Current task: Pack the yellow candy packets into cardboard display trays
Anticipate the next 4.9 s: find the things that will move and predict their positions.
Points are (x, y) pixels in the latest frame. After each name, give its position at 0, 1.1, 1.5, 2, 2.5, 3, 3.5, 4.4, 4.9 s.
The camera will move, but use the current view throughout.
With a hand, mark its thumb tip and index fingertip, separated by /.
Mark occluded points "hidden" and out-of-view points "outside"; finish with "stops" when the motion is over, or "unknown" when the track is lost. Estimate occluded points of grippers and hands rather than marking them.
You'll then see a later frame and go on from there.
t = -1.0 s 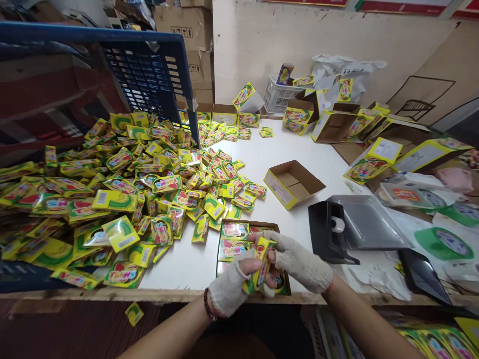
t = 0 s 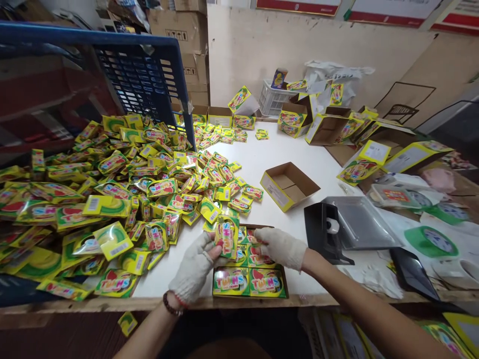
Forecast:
yellow candy packet: (226, 237) (229, 257) (229, 257) hidden hidden hidden hidden hidden hidden
yellow candy packet: hidden (210, 210) (212, 220) (232, 275) (229, 283) stops
yellow candy packet: hidden hidden hidden (169, 227) (167, 230) (229, 250) (229, 255) stops
yellow candy packet: hidden hidden hidden hidden hidden (174, 222) (188, 230) (227, 233) (224, 236)
left hand: (226, 245)/(222, 234) (209, 212)/(221, 207) (214, 219)/(215, 201) (218, 243)/(218, 238) (161, 235)/(164, 231) (184, 226)/(178, 214) (199, 233)/(182, 213) (206, 217)/(196, 205) (203, 210)/(196, 203)
right hand: (256, 248)/(250, 241) (264, 234)/(262, 235) (256, 239)/(249, 234) (249, 265)/(237, 260) (241, 269)/(236, 268) (248, 247)/(236, 236) (240, 255)/(232, 244) (232, 230)/(232, 230) (237, 251)/(221, 235)

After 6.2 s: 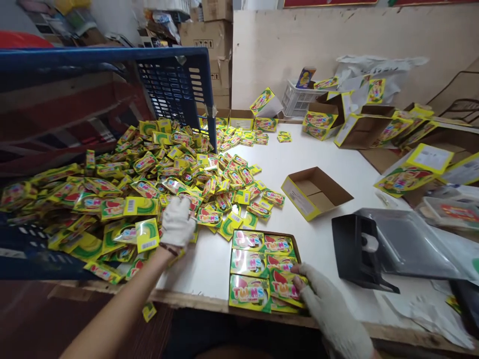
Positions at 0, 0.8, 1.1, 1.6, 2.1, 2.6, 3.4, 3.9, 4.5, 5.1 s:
yellow candy packet: (287, 286) (282, 288) (281, 295) (289, 295) stops
yellow candy packet: hidden (238, 230) (264, 243) (286, 244) (278, 244) (283, 239) stops
yellow candy packet: hidden (213, 215) (213, 215) (213, 215) (216, 216) (254, 238) hidden hidden hidden hidden
clear plastic tray lid: (404, 244) (404, 244) (404, 244) (404, 244) (404, 244) (404, 244) (404, 244) (404, 244) (401, 231) (411, 234)
left hand: (194, 213)/(193, 204) (237, 232)/(235, 228) (268, 249)/(263, 242) (254, 242)/(253, 241) (216, 223)/(215, 209) (256, 237)/(253, 218) (270, 263)/(264, 234) (267, 257)/(264, 232) (266, 257)/(263, 234) (264, 254)/(262, 233)
right hand: (298, 272)/(293, 272) (284, 263)/(279, 265) (292, 293)/(278, 282) (288, 243)/(277, 224) (274, 256)/(269, 256) (288, 231)/(282, 227) (271, 244)/(270, 229) (357, 228)/(348, 213) (384, 239)/(385, 237) (420, 238)/(419, 237)

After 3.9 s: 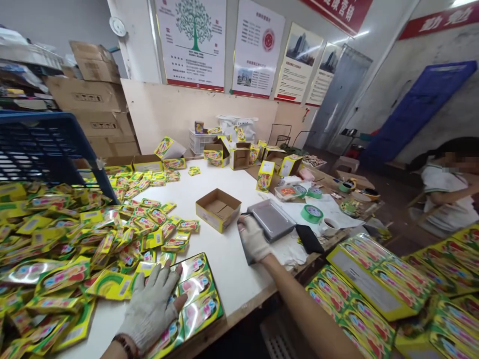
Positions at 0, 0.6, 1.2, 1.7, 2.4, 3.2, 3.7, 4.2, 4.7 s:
clear plastic tray lid: (272, 218) (269, 217) (268, 216) (170, 239) (182, 309) (182, 303) stops
left hand: (184, 292)/(179, 269) (183, 293)/(180, 271) (181, 292)/(178, 271) (141, 247)/(137, 228) (144, 278)/(151, 279) (212, 284)/(213, 263) stops
right hand: (239, 227)/(234, 219) (263, 226)/(265, 224) (269, 217)/(270, 216) (195, 230)/(207, 232) (202, 257)/(200, 260) (221, 309)/(218, 298) (244, 278)/(247, 284) (262, 246)/(262, 252) (266, 261)/(268, 270)

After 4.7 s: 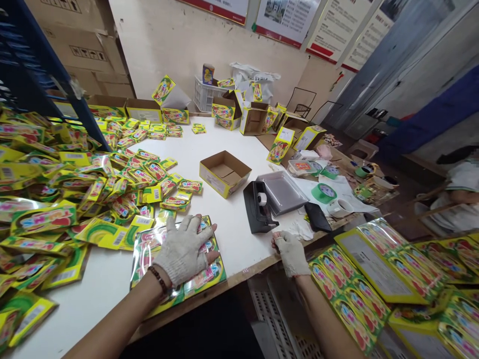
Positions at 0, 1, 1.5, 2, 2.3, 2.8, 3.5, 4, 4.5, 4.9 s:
cardboard display tray of candy packets: (178, 261) (180, 262) (177, 260) (179, 260) (178, 259) (180, 261) (185, 261) (184, 261) (194, 242) (201, 244)
clear plastic tray lid: (177, 259) (178, 260) (174, 259) (176, 260) (176, 260) (177, 262) (177, 266) (178, 263) (192, 242) (199, 244)
left hand: (215, 249)/(214, 227) (213, 245)/(214, 227) (190, 289)/(209, 275) (156, 334)/(176, 294) (155, 324)/(174, 295) (151, 318)/(172, 301) (149, 324)/(175, 301) (177, 302)/(179, 297) (181, 259)/(188, 244) (158, 297)/(182, 273)
right hand: (273, 232)/(272, 240) (216, 249)/(224, 245) (246, 238)/(249, 241) (277, 217)/(274, 220) (273, 215)/(273, 221) (272, 233)/(276, 242) (167, 322)/(175, 333) (201, 300)/(199, 311) unknown

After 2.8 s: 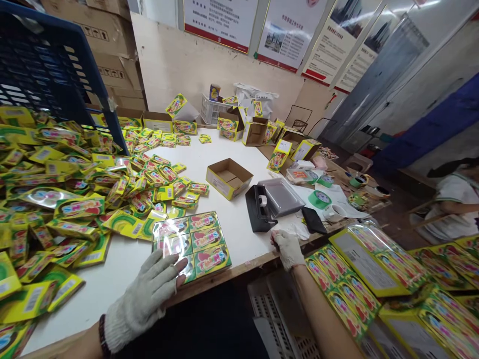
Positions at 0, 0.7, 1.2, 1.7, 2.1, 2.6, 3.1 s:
cardboard display tray of candy packets: (191, 249) (193, 251) (192, 250) (204, 232) (209, 236) (210, 238) (211, 240)
clear plastic tray lid: (190, 247) (191, 249) (192, 248) (204, 230) (209, 234) (210, 236) (211, 238)
left hand: (168, 293)/(188, 277) (166, 298)/(190, 277) (191, 279)/(192, 276) (195, 243)/(200, 232) (174, 276)/(194, 257) (184, 276)/(192, 273) (173, 286)/(191, 275)
right hand: (272, 228)/(275, 237) (186, 289)/(189, 305) (212, 278)/(208, 292) unknown

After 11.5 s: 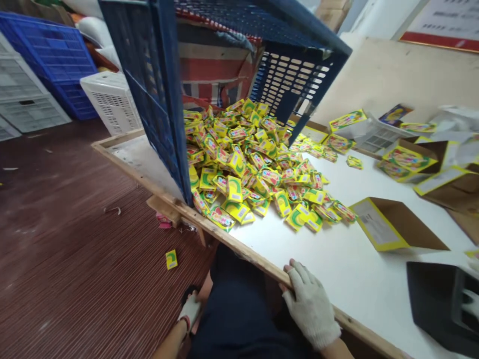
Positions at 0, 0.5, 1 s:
bunch of yellow candy packets: (314, 207) (318, 203) (300, 196)
right hand: (287, 282)/(284, 267) (344, 215)/(345, 205) (308, 182)/(307, 181)

